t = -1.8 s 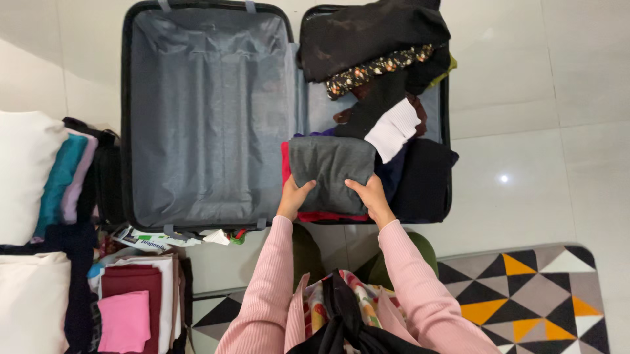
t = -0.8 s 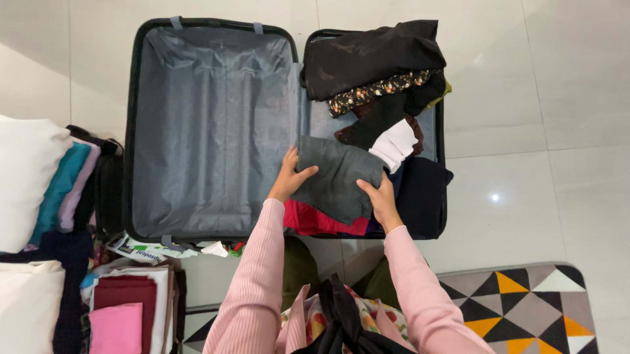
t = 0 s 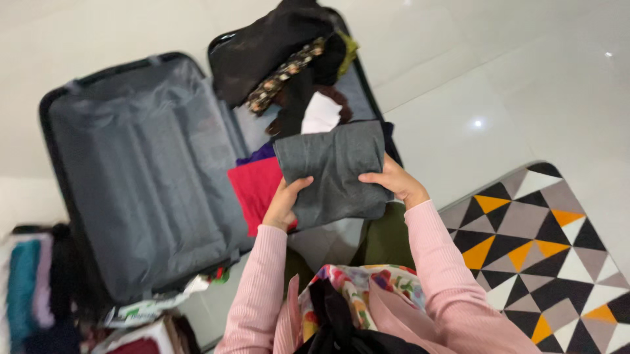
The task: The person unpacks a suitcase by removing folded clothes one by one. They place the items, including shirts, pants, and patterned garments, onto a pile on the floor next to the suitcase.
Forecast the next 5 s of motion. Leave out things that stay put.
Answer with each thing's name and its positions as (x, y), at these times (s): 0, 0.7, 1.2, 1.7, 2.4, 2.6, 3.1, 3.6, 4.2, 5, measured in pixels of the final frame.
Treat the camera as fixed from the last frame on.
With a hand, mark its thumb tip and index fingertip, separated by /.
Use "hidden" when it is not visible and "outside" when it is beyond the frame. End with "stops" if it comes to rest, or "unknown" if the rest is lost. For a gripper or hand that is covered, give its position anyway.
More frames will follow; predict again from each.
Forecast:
gray folded garment: (333, 173) (450, 145) (431, 160) (430, 149) stops
black folded garment: (390, 143) (390, 143) (390, 143) (390, 143) (370, 160) (363, 167) (363, 141) (362, 127) (323, 81) (314, 160)
left hand: (309, 180)/(307, 167) (416, 146)/(411, 141) (383, 169)/(374, 153) (413, 173)/(408, 154) (360, 143)/(341, 120) (358, 143)/(337, 130) (357, 144)/(352, 114) (342, 126)/(335, 111) (298, 102)/(288, 83) (301, 191)/(289, 177)
right hand: (361, 179)/(361, 144) (453, 159)/(462, 144) (444, 177)/(456, 161) (418, 173)/(426, 157) (375, 148)/(387, 134) (369, 158)/(374, 148) (369, 138)/(358, 128) (389, 99)/(366, 90) (352, 87)/(351, 64) (342, 169)/(340, 159)

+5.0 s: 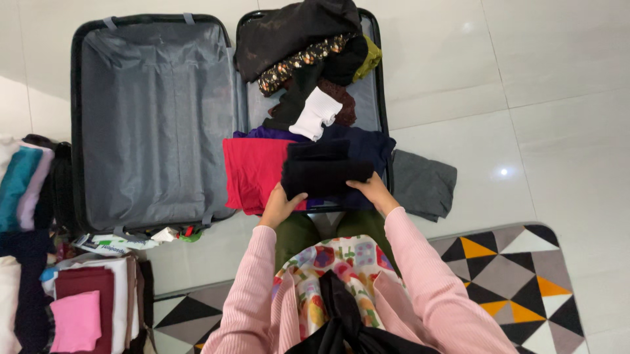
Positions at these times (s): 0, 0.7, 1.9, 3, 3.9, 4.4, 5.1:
black folded garment: (325, 170) (329, 172) (426, 191) (441, 185) stops
navy folded garment: (366, 152) (366, 152) (366, 152) (366, 152) (362, 157) (345, 153) (323, 158)
left hand: (306, 195)/(299, 180) (313, 178)/(305, 161) (397, 196)/(387, 179) (377, 167)/(382, 152) (345, 166)/(349, 147) (322, 160)/(320, 136) (313, 163)/(312, 151)
right hand: (349, 184)/(350, 173) (348, 175)/(350, 163) (446, 206)/(460, 196) (399, 182)/(396, 180) (368, 165)/(364, 153) (357, 148)/(345, 138) (350, 161)/(343, 156)

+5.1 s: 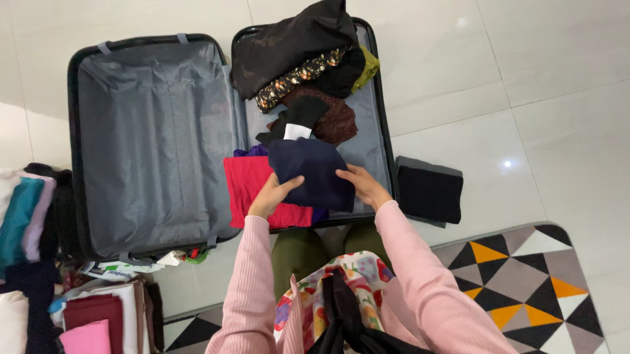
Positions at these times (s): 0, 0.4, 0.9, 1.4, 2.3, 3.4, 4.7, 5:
navy folded garment: (311, 173) (328, 170) (314, 133) (301, 158) (302, 180) (416, 184) (432, 188) (432, 188)
left hand: (302, 179)/(300, 166) (296, 160)/(302, 149) (289, 160)/(274, 120) (283, 190)/(282, 176) (288, 188)/(281, 179) (390, 194)/(385, 184) (416, 213)/(416, 182) (399, 182)/(402, 166)
right hand: (339, 172)/(333, 167) (373, 178)/(356, 161) (353, 138)/(353, 105) (338, 173)/(334, 155) (328, 186)/(327, 178) (445, 196)/(448, 190) (419, 194)/(429, 179) (413, 181)/(413, 174)

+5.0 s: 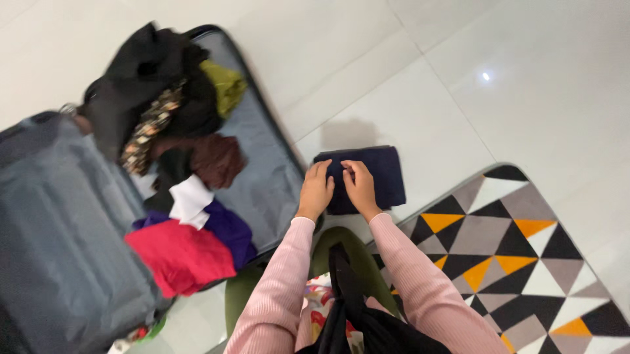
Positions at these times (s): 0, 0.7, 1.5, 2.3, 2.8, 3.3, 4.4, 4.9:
red folded garment: (181, 256) (181, 256) (192, 247) (235, 216) (224, 227) (227, 207) (227, 211) (226, 215)
left hand: (330, 179)/(327, 161) (200, 219)/(187, 205) (191, 234)/(182, 223) (215, 230)/(211, 226) (198, 239)/(189, 217) (200, 216)/(190, 207) (206, 211)/(202, 201) (220, 238)/(201, 223)
right hand: (345, 172)/(343, 164) (248, 210)/(243, 206) (235, 212)/(243, 213) (274, 171)/(249, 177) (255, 221)/(245, 192) (261, 197)/(260, 166) (249, 194)/(245, 175) (217, 237)/(218, 207)

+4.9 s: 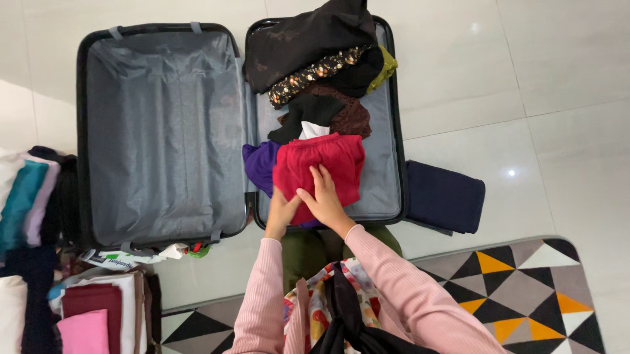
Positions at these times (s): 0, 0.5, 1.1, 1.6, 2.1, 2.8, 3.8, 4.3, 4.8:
red folded garment: (320, 173) (347, 178) (385, 194) (450, 184) stops
left hand: (301, 192)/(287, 174) (321, 182)/(316, 167) (359, 189)/(357, 176) (422, 182)/(420, 167) (418, 187)/(414, 164) (437, 199)/(446, 170) (400, 175)/(407, 166) (308, 174)/(310, 164) (302, 172)/(301, 156)
right hand: (299, 191)/(313, 165) (351, 172)/(348, 160) (404, 205)/(403, 185) (468, 201)/(472, 185) (464, 200)/(469, 185) (456, 190)/(465, 170) (419, 174)/(417, 168) (326, 170)/(324, 154) (322, 156)/(321, 152)

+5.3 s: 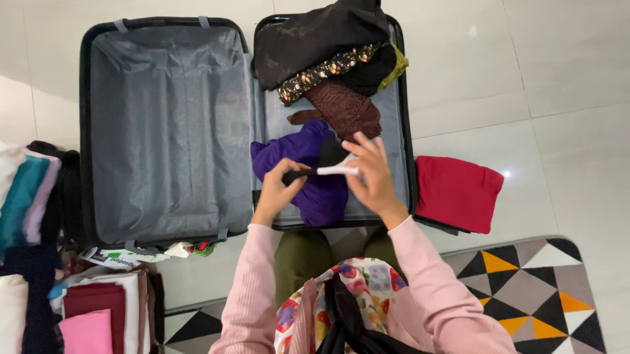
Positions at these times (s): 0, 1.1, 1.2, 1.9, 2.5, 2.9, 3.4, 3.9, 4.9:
black and white sleeve cuffs: (323, 167) (317, 177) (318, 179) (239, 211) (136, 334) outside (100, 346) stops
left hand: (303, 177)/(298, 170) (301, 176)/(284, 169) (304, 180)/(286, 174) (232, 224)/(224, 214) outside outside outside (231, 221)/(230, 217) (273, 203)/(256, 197)
right hand: (349, 172)/(349, 165) (337, 164)/(343, 157) (333, 179)/(339, 170) (259, 197)/(256, 181) (157, 293)/(147, 289) (122, 328)/(89, 344) (126, 313)/(110, 310) (255, 194)/(251, 191) (307, 188)/(301, 186)

